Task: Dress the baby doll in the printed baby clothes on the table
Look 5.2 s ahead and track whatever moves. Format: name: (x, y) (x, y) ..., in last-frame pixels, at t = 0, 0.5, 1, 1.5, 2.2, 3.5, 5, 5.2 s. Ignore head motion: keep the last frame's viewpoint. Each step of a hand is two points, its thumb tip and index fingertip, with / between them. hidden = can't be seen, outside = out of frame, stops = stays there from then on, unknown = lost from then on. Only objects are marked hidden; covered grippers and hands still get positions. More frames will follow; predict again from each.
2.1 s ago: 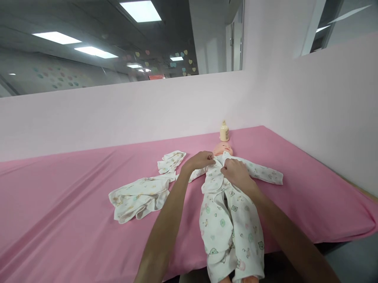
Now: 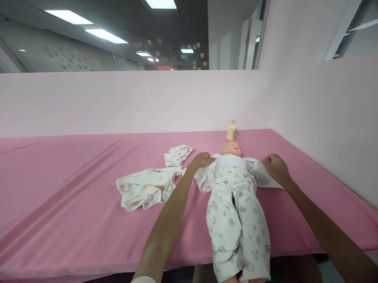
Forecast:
baby doll: (232, 175) (235, 175) (236, 174) (241, 174) (245, 171) (235, 169) stops
white baby shirt with green print: (207, 177) (206, 176) (205, 178) (208, 180) (212, 178) (268, 172) (272, 178) (274, 181)
left hand: (214, 158)/(209, 159) (206, 155)/(205, 160) (195, 163)/(194, 165) (196, 166)/(194, 168) (197, 165)/(195, 167) (195, 165)/(194, 168) (260, 171)/(264, 167) (265, 173)/(269, 174)
right hand: (266, 161)/(264, 164) (214, 172)/(211, 163) (219, 169)/(213, 159) (216, 167)/(214, 160) (212, 161)/(212, 157) (289, 176)/(292, 181) (290, 169)/(290, 171) (279, 171)/(280, 176)

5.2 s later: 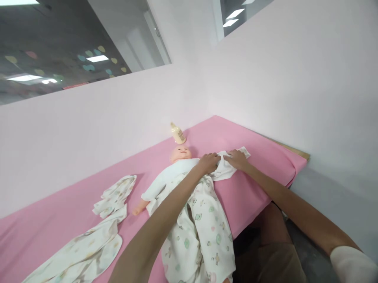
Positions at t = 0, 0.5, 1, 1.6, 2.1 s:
left hand: (214, 164)/(219, 163) (217, 162)/(220, 157) (217, 157)/(214, 155) (211, 154)/(210, 151) (219, 161)/(215, 156)
right hand: (224, 156)/(227, 160) (235, 150)/(236, 153) (240, 148)/(239, 153) (241, 148)/(241, 152) (232, 153)/(236, 144)

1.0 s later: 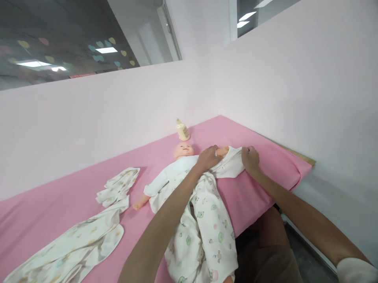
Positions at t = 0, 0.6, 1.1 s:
right hand: (246, 149)/(245, 154) (247, 149)/(247, 153) (238, 153)/(242, 145)

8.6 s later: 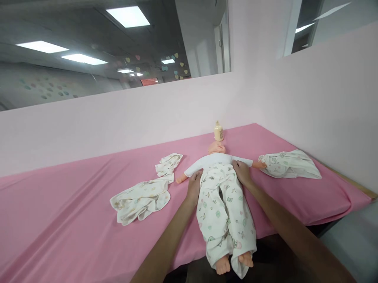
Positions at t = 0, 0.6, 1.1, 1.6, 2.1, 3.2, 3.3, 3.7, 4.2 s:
white baby pants with green print: (225, 208) (225, 211) (225, 212) (227, 216) (229, 218) (230, 230) (231, 231) (232, 231) (241, 253)
right hand: (234, 161)/(236, 170) (233, 167)/(235, 172) (233, 175)/(237, 178) (232, 177)/(240, 182) (233, 178)/(239, 183) (252, 250)/(247, 210) (249, 264)/(251, 214) (247, 255)/(252, 212) (250, 265)/(250, 249)

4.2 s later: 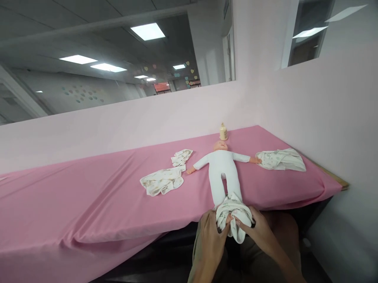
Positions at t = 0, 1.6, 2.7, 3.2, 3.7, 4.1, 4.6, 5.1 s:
white baby pants with green print: (233, 214) (231, 227) (214, 169) (220, 148) (223, 177) (236, 156) (217, 191) (231, 194)
left hand: (227, 220)/(221, 214) (204, 221)/(202, 210) (198, 144)/(189, 151) (216, 111)/(211, 122) (231, 126)/(228, 130) (240, 173)/(226, 144) (222, 167)/(218, 166) (233, 175)/(230, 164)

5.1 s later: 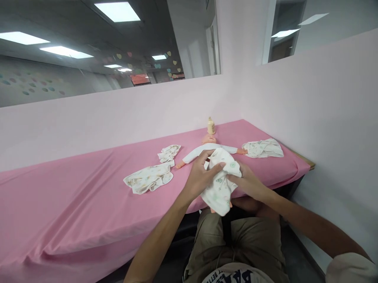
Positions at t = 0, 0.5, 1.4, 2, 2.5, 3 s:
white baby pants with green print: (221, 179) (266, 165) (274, 159) stops
left hand: (222, 162)/(218, 153) (202, 165)/(203, 161) (174, 176)/(172, 169) (167, 178)/(169, 175) stops
right hand: (226, 175)/(224, 167) (272, 163)/(272, 159) (258, 165)/(260, 159) (260, 162)/(264, 157) stops

